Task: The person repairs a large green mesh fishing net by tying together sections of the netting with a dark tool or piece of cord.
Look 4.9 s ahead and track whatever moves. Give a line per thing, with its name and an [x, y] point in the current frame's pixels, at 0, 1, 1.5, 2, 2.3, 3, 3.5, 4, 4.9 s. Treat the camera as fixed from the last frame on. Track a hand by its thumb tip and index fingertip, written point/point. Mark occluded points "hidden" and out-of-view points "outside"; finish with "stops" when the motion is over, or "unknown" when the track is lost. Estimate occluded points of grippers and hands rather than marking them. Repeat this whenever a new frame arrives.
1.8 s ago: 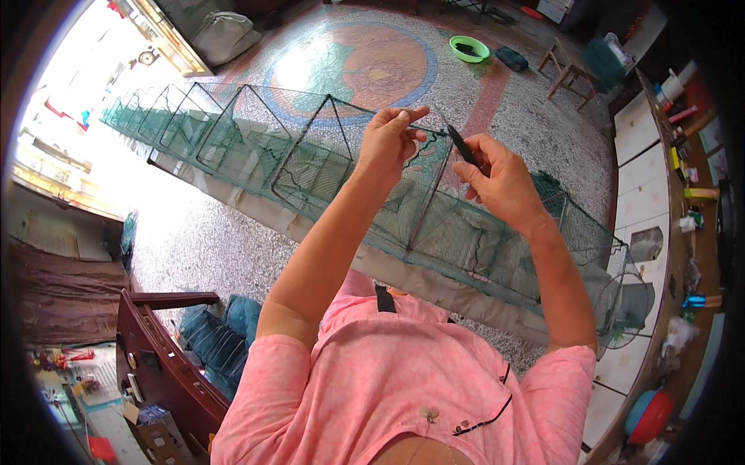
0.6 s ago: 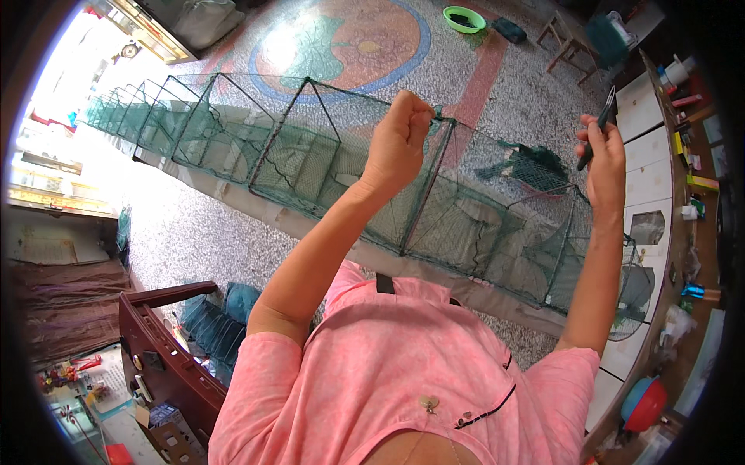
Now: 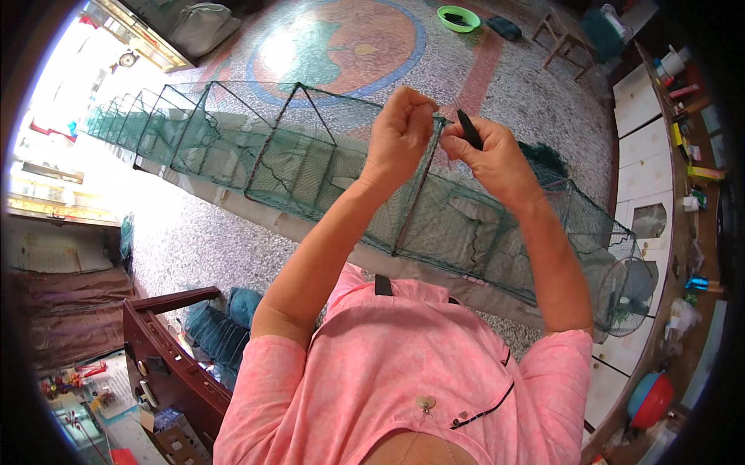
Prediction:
black thread snips: [469, 130] [474, 120] [481, 118] [484, 122] [479, 126] [476, 141] [469, 163] [487, 121] [475, 134]
left hand: [430, 110]/[433, 110] [444, 126]/[430, 113] [439, 128]/[439, 123] [438, 131]/[441, 126] [439, 129]/[440, 126] [429, 116]/[427, 117] [429, 121]/[425, 123] [447, 146]/[447, 143] [430, 121]/[436, 129]
right hand: [446, 136]/[448, 138] [452, 120]/[447, 125] [458, 119]/[451, 119] [455, 127]/[455, 106] [450, 133]/[451, 107] [448, 147]/[453, 142] [442, 170]/[445, 162] [455, 124]/[456, 120] [445, 130]/[450, 123]

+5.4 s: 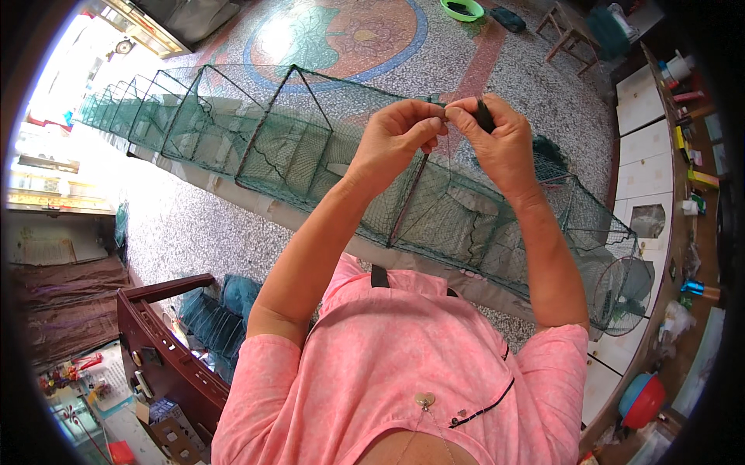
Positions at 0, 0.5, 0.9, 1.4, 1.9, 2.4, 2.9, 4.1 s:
left hand: [442, 121]/[445, 117] [435, 112]/[437, 118] [433, 113]/[431, 118] [433, 107]/[433, 115] [435, 108]/[438, 117] [431, 114]/[441, 113] [441, 118]/[446, 117] [438, 140]/[430, 121]
right hand: [452, 113]/[458, 110] [450, 117]/[459, 119] [451, 112]/[462, 116] [447, 109]/[451, 118] [439, 111]/[447, 118] [441, 106]/[451, 118] [451, 116]/[449, 118] [478, 102]/[478, 100]

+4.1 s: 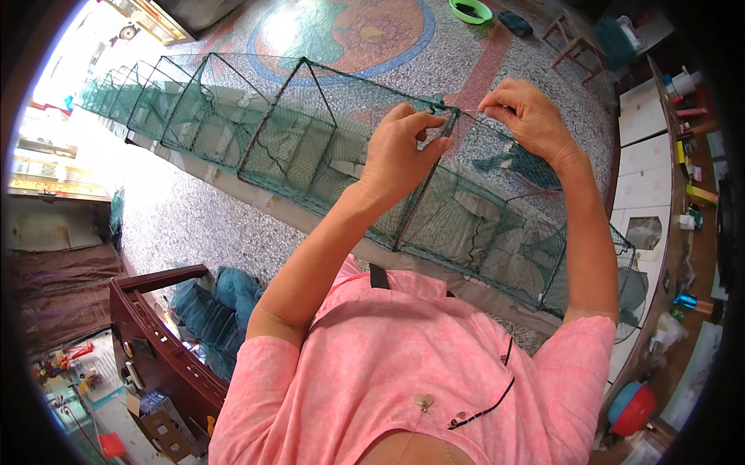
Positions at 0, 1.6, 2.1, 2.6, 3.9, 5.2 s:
black thread snips: hidden hidden [675, 235] [476, 160] hidden hidden
left hand: [447, 143]/[440, 124] [452, 137]/[451, 83] [438, 127]/[446, 117] [420, 164]/[424, 142] [446, 141]/[450, 131] [445, 140]/[436, 98]

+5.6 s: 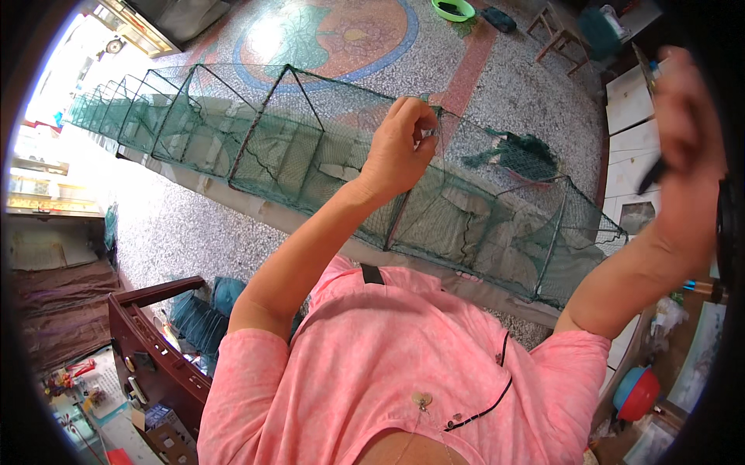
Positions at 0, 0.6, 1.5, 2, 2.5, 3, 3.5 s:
black thread snips: hidden [477, 124] hidden hidden hidden [494, 123] [475, 134]
left hand: [429, 141]/[431, 121] [432, 142]/[423, 128] [436, 141]/[426, 135] [436, 142]/[414, 110] [432, 143]/[438, 121] [430, 152]/[426, 137] [430, 154]/[420, 134]

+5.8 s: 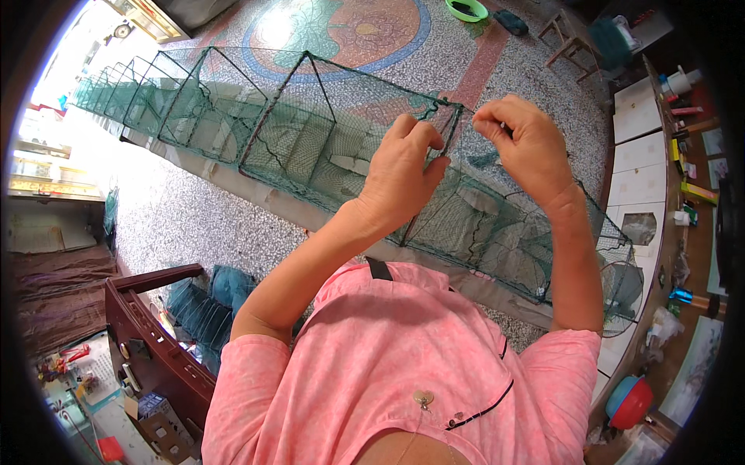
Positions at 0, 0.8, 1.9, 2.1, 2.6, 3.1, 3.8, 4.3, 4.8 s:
black thread snips: [506, 129] hidden hidden [610, 138] [505, 140] [479, 147] hidden hidden [440, 42]
left hand: [441, 161]/[436, 144] [441, 161]/[431, 147] [445, 167]/[458, 125] [439, 162]/[442, 136] [439, 172]/[433, 154] [439, 172]/[423, 147] [440, 174]/[428, 157] [444, 171]/[439, 152] [447, 175]/[424, 138]
right hand: [482, 124]/[485, 123] [434, 134]/[439, 128] unknown

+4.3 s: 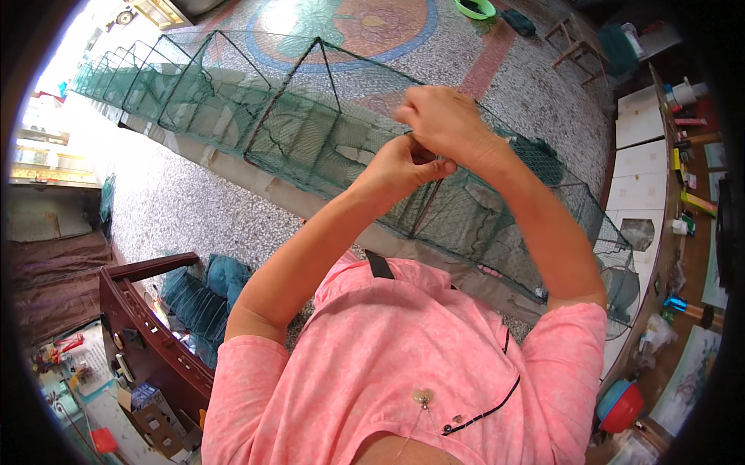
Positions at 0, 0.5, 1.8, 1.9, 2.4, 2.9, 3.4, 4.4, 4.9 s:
black thread snips: hidden [478, 35] [493, 159] [489, 156] [465, 156] hidden hidden hidden [505, 186]
left hand: [456, 167]/[450, 148] [458, 171]/[436, 132] [444, 181]/[433, 151] [445, 181]/[433, 152] [446, 182]/[437, 159] [446, 182]/[444, 162] [427, 170]/[428, 152] [427, 168]/[436, 164] [420, 199]/[414, 183]
right hand: [399, 116]/[412, 114] outside [475, 155]/[479, 151] [471, 154]/[477, 146] [448, 148]/[454, 131] [430, 137]/[437, 135] [358, 115]/[371, 114] [578, 170]/[575, 170] [481, 183]/[490, 181]

